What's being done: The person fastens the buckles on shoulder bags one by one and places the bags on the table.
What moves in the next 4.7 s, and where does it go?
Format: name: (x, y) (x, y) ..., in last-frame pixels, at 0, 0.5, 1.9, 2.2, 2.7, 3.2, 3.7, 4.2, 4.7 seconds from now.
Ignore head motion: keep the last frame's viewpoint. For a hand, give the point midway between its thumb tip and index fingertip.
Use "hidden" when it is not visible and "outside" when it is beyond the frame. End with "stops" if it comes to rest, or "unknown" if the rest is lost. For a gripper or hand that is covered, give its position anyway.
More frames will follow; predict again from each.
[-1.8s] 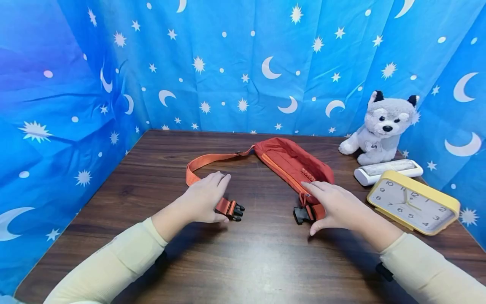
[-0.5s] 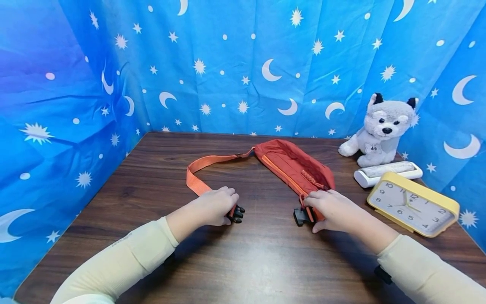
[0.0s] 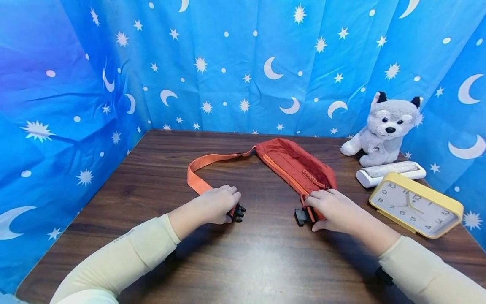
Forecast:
left hand: (237, 213) (237, 212) (247, 205) (248, 204) (252, 202) (254, 202) (255, 202) stops
right hand: (311, 218) (311, 218) (309, 208) (307, 207) (304, 207) (304, 206) (301, 205) stops

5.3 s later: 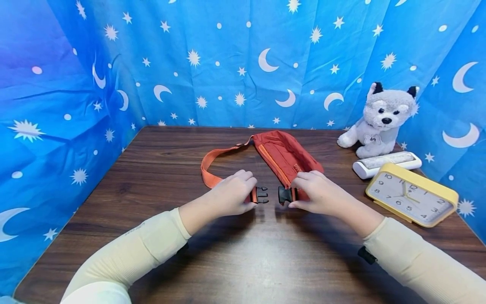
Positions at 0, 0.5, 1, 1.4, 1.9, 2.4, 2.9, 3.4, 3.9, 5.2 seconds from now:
right hand: (294, 198) (293, 198) (291, 199) (289, 200) (287, 200) stops

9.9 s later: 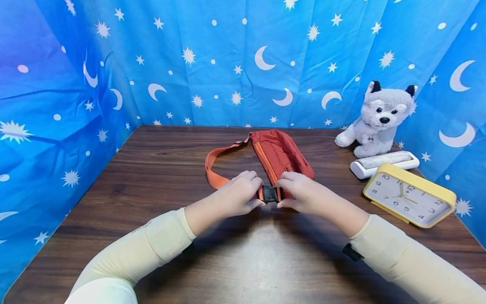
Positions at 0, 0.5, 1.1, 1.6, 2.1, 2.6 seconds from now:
left hand: (266, 196) (266, 196) (265, 197) (263, 201) (261, 206) (260, 211)
right hand: (279, 198) (279, 198) (278, 198) (277, 200) (275, 206) (275, 211)

